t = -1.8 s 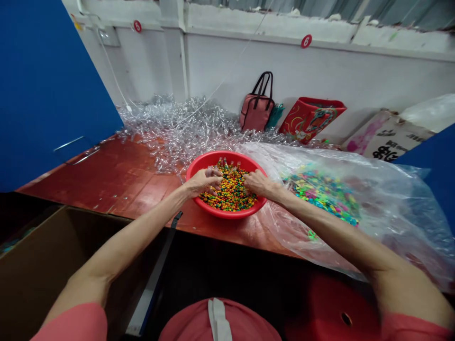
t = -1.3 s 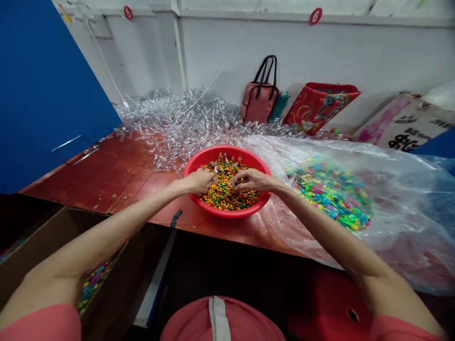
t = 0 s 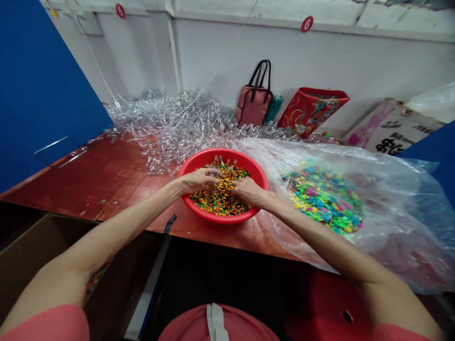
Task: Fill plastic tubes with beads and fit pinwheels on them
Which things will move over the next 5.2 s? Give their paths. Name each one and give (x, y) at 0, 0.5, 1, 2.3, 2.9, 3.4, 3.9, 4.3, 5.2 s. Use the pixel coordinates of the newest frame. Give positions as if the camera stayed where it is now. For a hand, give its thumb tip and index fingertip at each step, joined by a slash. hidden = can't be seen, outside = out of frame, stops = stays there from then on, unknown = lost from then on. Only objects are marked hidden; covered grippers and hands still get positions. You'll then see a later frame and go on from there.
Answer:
clear plastic bead tube: (215, 175) (220, 193) hidden (211, 172) (212, 178) (220, 183) (210, 184) (220, 183) (218, 183)
clear plastic bead tube: (234, 188) (235, 188) (223, 196) (236, 172) (240, 182) (229, 203) (220, 200) (240, 189) (235, 191)
left hand: (220, 183)/(223, 178) (217, 196)/(219, 194) unknown
right hand: (235, 194)/(235, 197) (233, 195)/(228, 193) (228, 201)/(224, 204) (230, 181)/(230, 181) (239, 187)/(235, 186) (235, 208)/(229, 211) (223, 209)/(218, 211) (238, 195)/(236, 196) (235, 198)/(232, 197)

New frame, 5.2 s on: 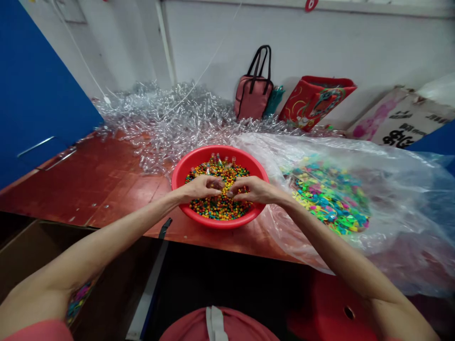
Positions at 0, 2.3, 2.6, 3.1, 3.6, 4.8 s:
clear plastic bead tube: (215, 185) hidden (243, 193) (242, 190) (243, 194) (240, 189)
clear plastic bead tube: (233, 192) (250, 171) stops
right hand: (233, 200)/(229, 199) (250, 168)/(246, 171) (250, 167)/(247, 171) (250, 167)/(246, 170) (255, 165)/(249, 168) (252, 167)/(247, 172)

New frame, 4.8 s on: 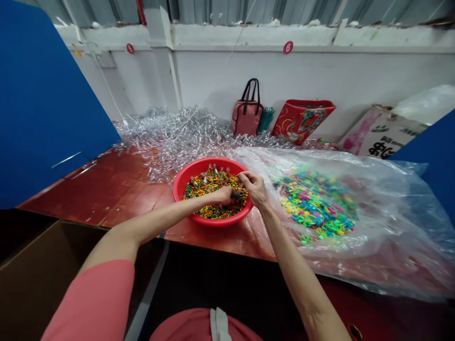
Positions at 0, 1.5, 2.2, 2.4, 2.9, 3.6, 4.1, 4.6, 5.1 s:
blue pinwheel with yellow cap: hidden hidden hidden hidden (313, 197) (286, 189) (284, 196) (274, 195) (254, 187)
clear plastic bead tube: (234, 194) (199, 182) (224, 196) (230, 199) (230, 191) (236, 192) (238, 195) (232, 193) (225, 190)
left hand: (232, 206)/(232, 202) (205, 182)/(210, 181) (217, 203)/(216, 206) (227, 204)/(229, 205) (236, 201)/(235, 200) (235, 199)/(240, 201) (237, 202)/(237, 204) (220, 206)/(220, 211) (229, 195)/(230, 192)
right hand: (240, 174)/(238, 179) (232, 181)/(233, 180) (310, 210)/(304, 203) (306, 210)/(302, 207) (308, 197)/(311, 196) (283, 191)/(284, 186) (276, 196)/(278, 196) (267, 196)/(269, 197) (249, 187)/(250, 189)

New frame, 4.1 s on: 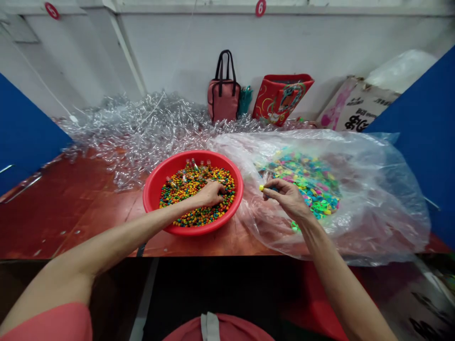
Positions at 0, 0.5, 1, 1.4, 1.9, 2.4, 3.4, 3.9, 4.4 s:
blue pinwheel with yellow cap: (270, 189) (262, 190) (245, 183) (229, 184) (230, 184) (231, 184) (227, 183) (229, 180) (229, 169)
clear plastic bead tube: (222, 192) (216, 191) (210, 190) (209, 196) (208, 196) (207, 196) (205, 196) (206, 194) (204, 187)
left hand: (221, 200)/(221, 202) (203, 208)/(204, 214) (210, 197)/(212, 192) (203, 205)/(208, 200) (201, 204)/(209, 198) (202, 204)/(210, 199) (205, 202)/(203, 197) (206, 203)/(196, 198) (203, 196)/(204, 192)
right hand: (262, 189)/(264, 189) (253, 192)/(254, 192) (231, 185)/(233, 186) (207, 189)/(209, 190) (205, 189)/(208, 190) (203, 194)/(201, 184) (196, 194)/(192, 164) (195, 193)/(195, 161) (195, 184)/(195, 152)

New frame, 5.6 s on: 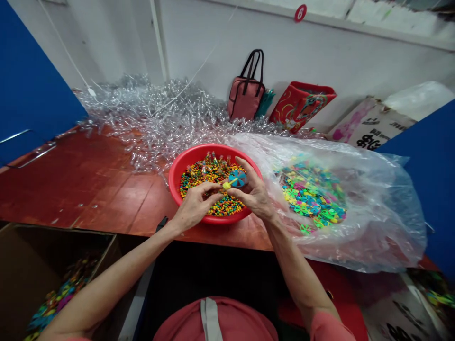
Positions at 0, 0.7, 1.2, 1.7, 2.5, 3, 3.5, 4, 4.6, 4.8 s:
blue pinwheel with yellow cap: (235, 180) (96, 171) stops
yellow pinwheel with blue cap: hidden hidden hidden hidden (267, 171) (226, 185) (236, 180) (265, 176) stops
clear plastic bead tube: (214, 191) (84, 184) stops
clear plastic bead tube: hidden hidden hidden (230, 179) (219, 177) (212, 190) (220, 192) (242, 185) (235, 198) (236, 196)
left hand: (224, 194)/(225, 190) (217, 181)/(218, 175) (227, 180)/(226, 183) (233, 185)/(232, 184) (225, 174)/(229, 161) (214, 193)/(222, 191) (219, 191)/(225, 194) (243, 191)/(243, 193) (234, 204)/(233, 205) (235, 199)/(232, 200)
right hand: (228, 188)/(232, 160) (304, 185)/(300, 188) (300, 193)/(296, 189) (286, 188)/(287, 190) (263, 174)/(263, 170) (226, 188)/(220, 185) (235, 183)/(230, 181) (260, 179)/(255, 175) stops

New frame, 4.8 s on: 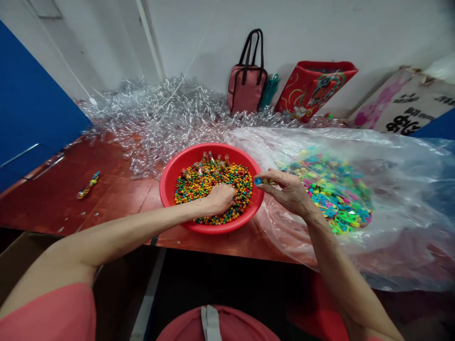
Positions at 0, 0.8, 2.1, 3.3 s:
yellow pinwheel with blue cap: (262, 181) (242, 182) (240, 177) (233, 179)
clear plastic bead tube: (234, 199) (223, 191) (212, 192) (218, 195)
left hand: (233, 202)/(230, 204) (227, 197)/(233, 196) (221, 193)/(222, 199) (231, 199)/(229, 204)
right hand: (257, 185)/(252, 179) (233, 188)/(229, 184) (225, 189)/(225, 168) (224, 190)/(226, 164)

